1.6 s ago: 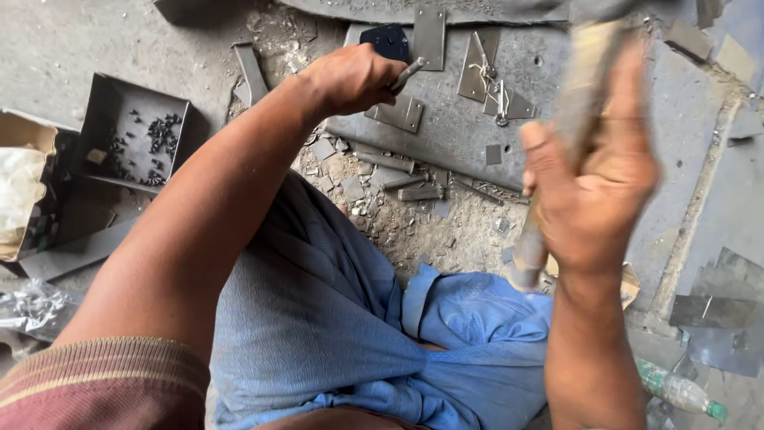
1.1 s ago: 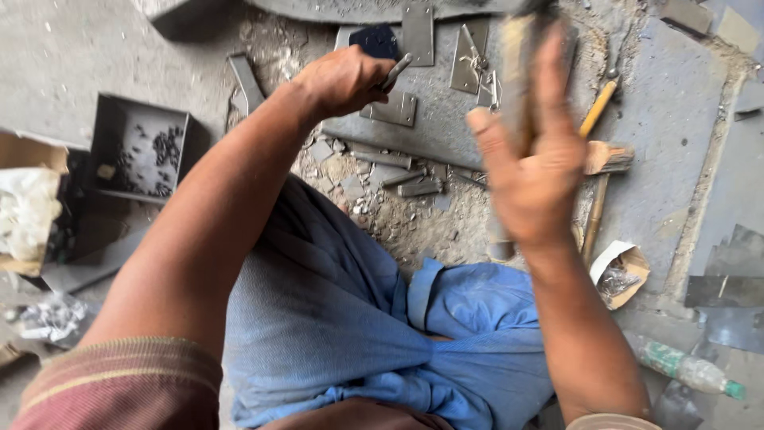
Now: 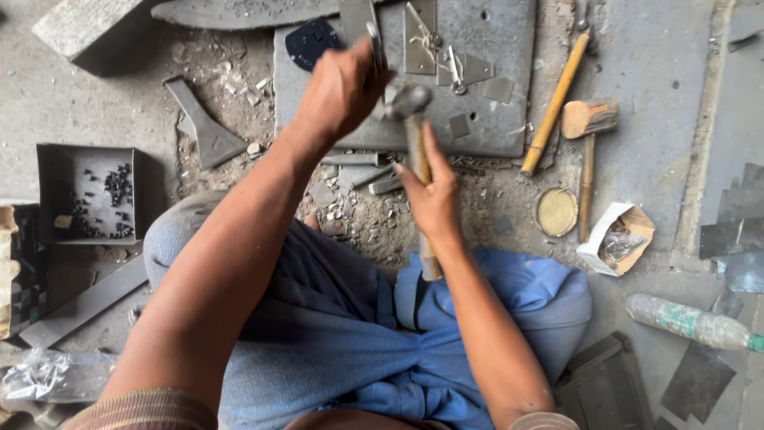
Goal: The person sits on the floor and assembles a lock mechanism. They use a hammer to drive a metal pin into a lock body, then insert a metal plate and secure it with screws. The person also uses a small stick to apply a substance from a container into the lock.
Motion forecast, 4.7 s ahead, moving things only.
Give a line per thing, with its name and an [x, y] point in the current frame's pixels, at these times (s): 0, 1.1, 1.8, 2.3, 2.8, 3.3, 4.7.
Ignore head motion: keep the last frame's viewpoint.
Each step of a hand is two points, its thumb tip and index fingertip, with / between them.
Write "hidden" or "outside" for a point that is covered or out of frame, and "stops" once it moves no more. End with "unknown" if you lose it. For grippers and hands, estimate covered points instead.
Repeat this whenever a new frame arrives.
ball-peen hammer with wooden handle: [419, 161] [394, 147] [449, 269] [466, 250] stops
steel punch: [375, 48] [364, 29] [330, 4] [383, 54] outside outside [311, 43]
rectangular metal plate with holes: [356, 18] [356, 18] [356, 18] [356, 18] [356, 18] [364, 40] [344, 113]
rectangular metal plate with holes: [384, 107] [384, 107] [384, 107] [396, 95] [431, 126] stops
left hand: [389, 66]/[371, 64] [373, 53]/[355, 42] [348, 32]/[331, 19] [390, 54]/[388, 50] [374, 2]/outside outside [315, 10]/[307, 4]
right hand: [399, 165]/[430, 120] [392, 148]/[424, 103] [439, 233]/[442, 206] [461, 187]/[481, 163] [413, 46]/[422, 47] [377, 28]/[389, 11] [349, 131]/[358, 93]

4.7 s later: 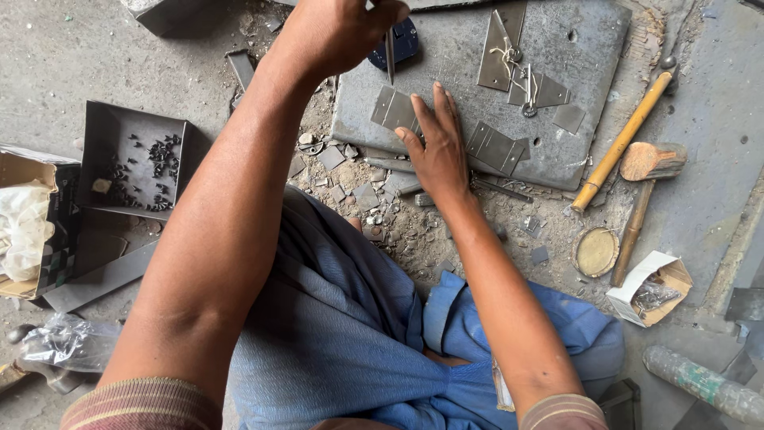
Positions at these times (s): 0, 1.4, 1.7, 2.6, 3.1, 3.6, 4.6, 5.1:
ball-peen hammer with wooden handle: [492, 352] [491, 303] [490, 302] [620, 135] outside outside [512, 194] [456, 147]
steel punch: [389, 42] [391, 55] [390, 55] [406, 77] [401, 63] [409, 64] [471, 20] [447, 27]
left hand: [402, 9]/[394, 1] [403, 39]/[396, 19] [406, 39]/[401, 18] [410, 95]/[413, 79] [407, 89]/[410, 76] [410, 92]/[413, 76] [482, 41]/[441, 41] [436, 40]/[413, 38]
right hand: [400, 132]/[416, 94] [483, 250]/[504, 226] [478, 257]/[492, 233] [552, 184]/[583, 129] [646, 136]/[645, 101] [705, 115]/outside [490, 167]/[521, 130] [438, 140]/[478, 98]

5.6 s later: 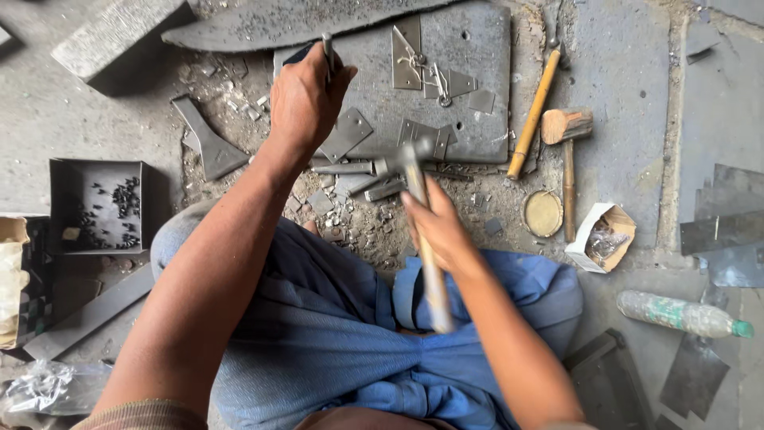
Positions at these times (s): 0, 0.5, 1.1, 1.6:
ball-peen hammer with wooden handle: [424, 227] [446, 265] [423, 233] [404, 273]
steel punch: [328, 54] [401, 180] [367, 216] [367, 216]
rectangular metal plate with holes: [345, 134] [345, 134] [318, 112] [351, 141]
left hand: [352, 66]/[330, 71] [382, 189]/[373, 182] [329, 139]/[306, 100] [344, 162]/[352, 112]
right hand: [404, 200]/[408, 182] [422, 233]/[429, 215] [405, 224]/[420, 201] [386, 238]/[400, 217]

